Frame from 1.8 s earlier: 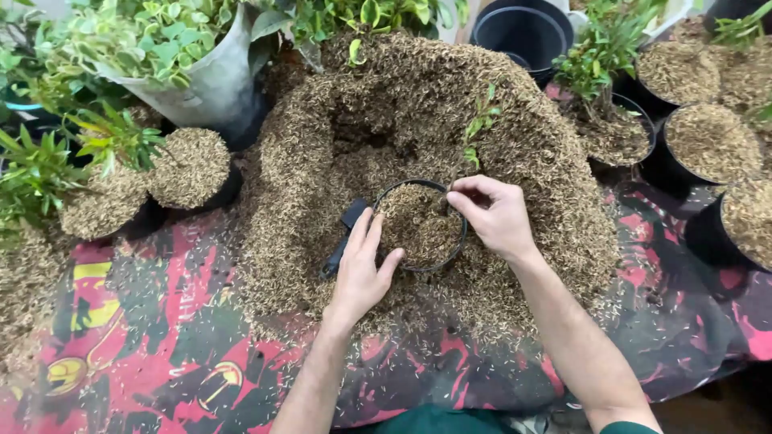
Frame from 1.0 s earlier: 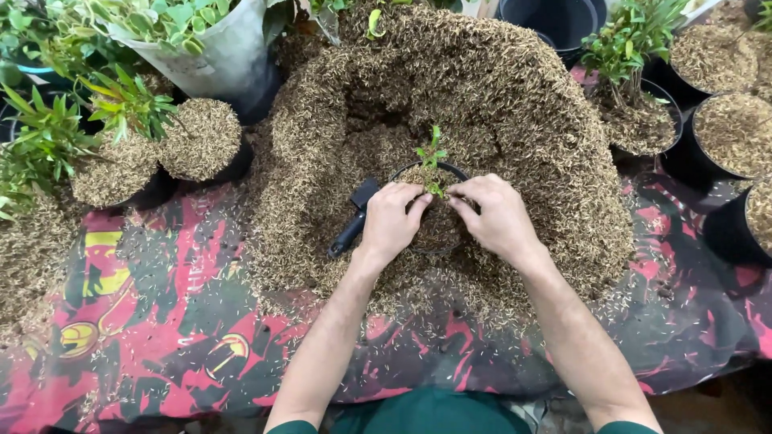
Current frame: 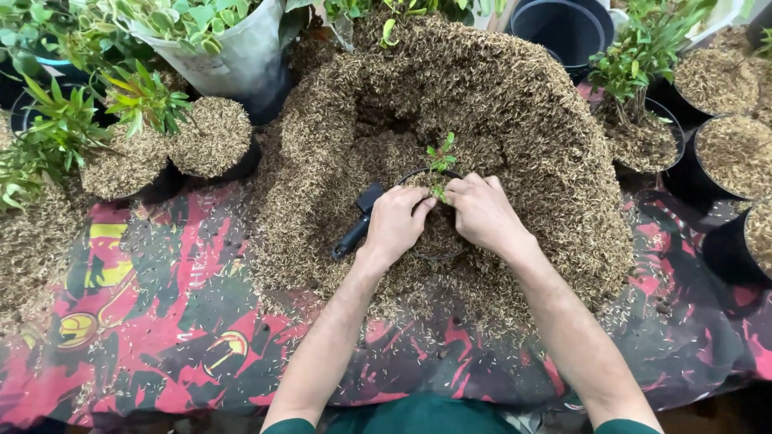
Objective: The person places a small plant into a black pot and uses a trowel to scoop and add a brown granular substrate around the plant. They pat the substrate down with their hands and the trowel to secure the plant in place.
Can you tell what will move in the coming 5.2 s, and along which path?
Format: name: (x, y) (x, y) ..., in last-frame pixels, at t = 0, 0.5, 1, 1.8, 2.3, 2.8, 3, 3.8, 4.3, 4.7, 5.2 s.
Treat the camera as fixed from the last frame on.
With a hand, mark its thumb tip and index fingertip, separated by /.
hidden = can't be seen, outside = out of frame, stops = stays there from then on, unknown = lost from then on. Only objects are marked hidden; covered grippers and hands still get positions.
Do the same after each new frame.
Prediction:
dark hand trowel: (359, 219) (359, 219) (359, 219) (359, 219) (359, 219) (359, 219) (359, 219) (370, 207) (376, 204) (360, 196) (381, 214)
left hand: (433, 201)/(431, 197) (434, 198)/(431, 194) (432, 200)/(429, 192) (424, 220)/(424, 190) (415, 223)/(412, 192) (426, 217)/(425, 205) (429, 215)/(425, 203) (361, 213)/(363, 205) (382, 230)/(364, 229) (354, 223)/(340, 234) (368, 240)/(349, 233)
right hand: (462, 210)/(452, 212) (455, 220)/(451, 218) (434, 212)/(436, 201) (435, 209)/(438, 204) (438, 220)/(449, 200) (439, 222)/(435, 205) (444, 215)/(437, 203) (469, 209)/(472, 189) (465, 218)/(465, 194) (469, 214)/(464, 191) (471, 211)/(467, 189)

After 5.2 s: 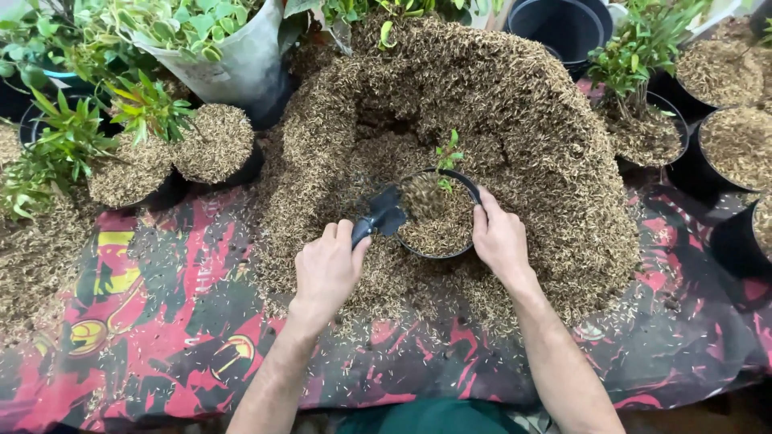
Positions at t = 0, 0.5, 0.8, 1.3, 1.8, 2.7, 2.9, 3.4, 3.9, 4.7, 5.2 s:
dark hand trowel: (381, 217) (347, 238) (368, 216) (371, 198) (381, 211) (384, 190) (392, 180) (355, 192) (386, 194) (372, 195) (375, 183)
left hand: (368, 243)/(349, 236) (337, 270)/(320, 283) (366, 242)/(355, 252) (364, 219)/(353, 230) (368, 236)/(353, 222) (386, 216)/(380, 219) (394, 197)/(388, 204) (345, 217)/(337, 223) (368, 224)/(357, 202) (369, 220)/(364, 228) (367, 209)/(366, 211)

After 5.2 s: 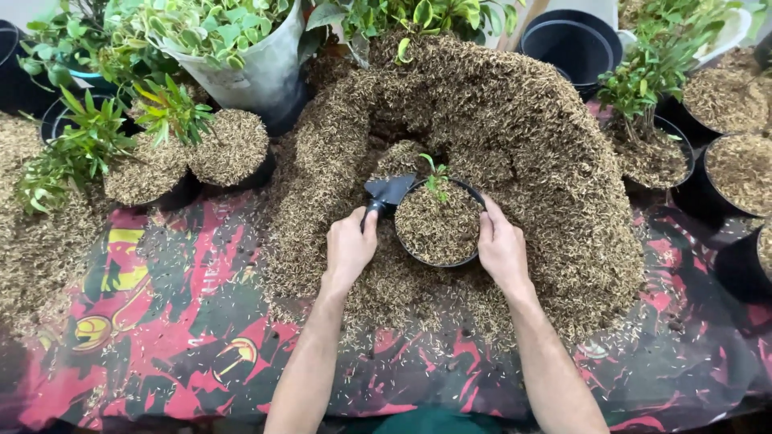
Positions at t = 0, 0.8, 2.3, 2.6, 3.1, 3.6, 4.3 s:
dark hand trowel: (386, 192) (367, 213) (395, 215) (395, 190) (368, 237) (377, 206) (395, 210)
left hand: (377, 217)/(376, 220) (354, 254)/(348, 256) (385, 241)/(375, 222) (373, 241)/(361, 222) (362, 266)/(357, 275) (368, 229)/(363, 231) (375, 234)/(367, 218)

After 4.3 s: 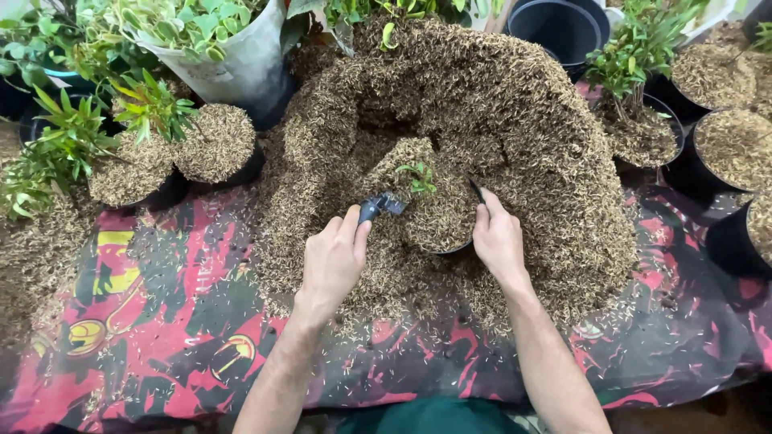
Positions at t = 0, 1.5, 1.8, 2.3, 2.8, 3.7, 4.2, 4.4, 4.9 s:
dark hand trowel: (388, 199) (358, 193) (358, 193) (407, 167) (352, 232) (366, 173) (391, 174) (406, 167) (367, 241)
left hand: (369, 224)/(360, 208) (361, 214)/(354, 213) (350, 223)/(342, 211) (375, 216)/(368, 191) (342, 267)/(337, 263) (361, 209)/(352, 197) (367, 218)/(363, 196) (374, 217)/(370, 193) (346, 274)/(349, 272)
right hand: (477, 211)/(469, 193) (476, 214)/(469, 187) (479, 227)/(482, 204) (478, 216)/(477, 189) (478, 222)/(483, 195) (481, 206)/(478, 182) (486, 211)/(481, 190) (482, 210)/(478, 188) (484, 199)/(482, 177)

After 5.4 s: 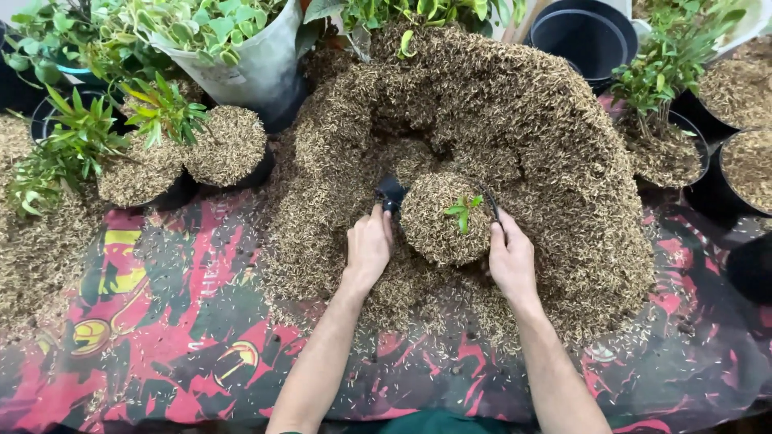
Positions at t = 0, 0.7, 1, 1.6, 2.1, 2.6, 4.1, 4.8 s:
dark hand trowel: (391, 193) (400, 192) (419, 182) (390, 211) (437, 233) (444, 233) (456, 259) (450, 234)
left hand: (392, 218)/(390, 214) (374, 228)/(374, 208) (394, 222)/(391, 198) (389, 293)/(372, 260) (381, 268)/(387, 253) (440, 204)/(416, 168) (436, 204)/(437, 191) (433, 212)/(409, 191)
right hand: (500, 225)/(494, 211) (496, 213)/(484, 195) (501, 209)/(494, 193) (413, 295)/(415, 258) (464, 289)/(450, 250) (473, 269)/(459, 236) (493, 298)/(474, 261) (478, 270)/(461, 237)

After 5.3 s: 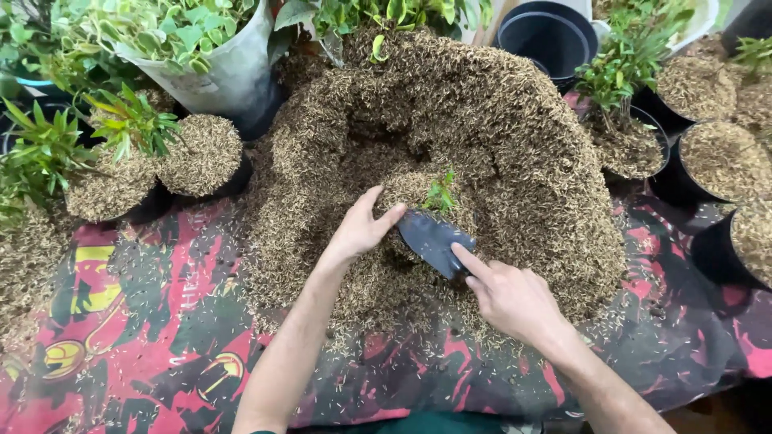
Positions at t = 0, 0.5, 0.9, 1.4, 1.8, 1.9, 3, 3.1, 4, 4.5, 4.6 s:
dark hand trowel: (435, 244) (470, 207) (462, 206) (460, 207) (461, 208) (463, 209) (462, 212) (462, 213) (427, 242) stops
left hand: (407, 207)/(381, 189) (435, 174)/(417, 159) (436, 194)/(421, 191) (432, 197)/(415, 192) (430, 196)/(417, 197) (432, 192)/(418, 195) (418, 195)/(415, 191) (424, 194)/(415, 188) (413, 224)/(383, 195) (412, 224)/(385, 212) (413, 223)/(385, 212)
right hand: (472, 282)/(453, 249) (495, 248)/(480, 216) (491, 243)/(474, 213) (488, 245)/(471, 217) (487, 247)/(471, 219) (490, 243)/(474, 213) (488, 252)/(470, 223) (487, 254)/(469, 225) (457, 280)/(439, 245) stops

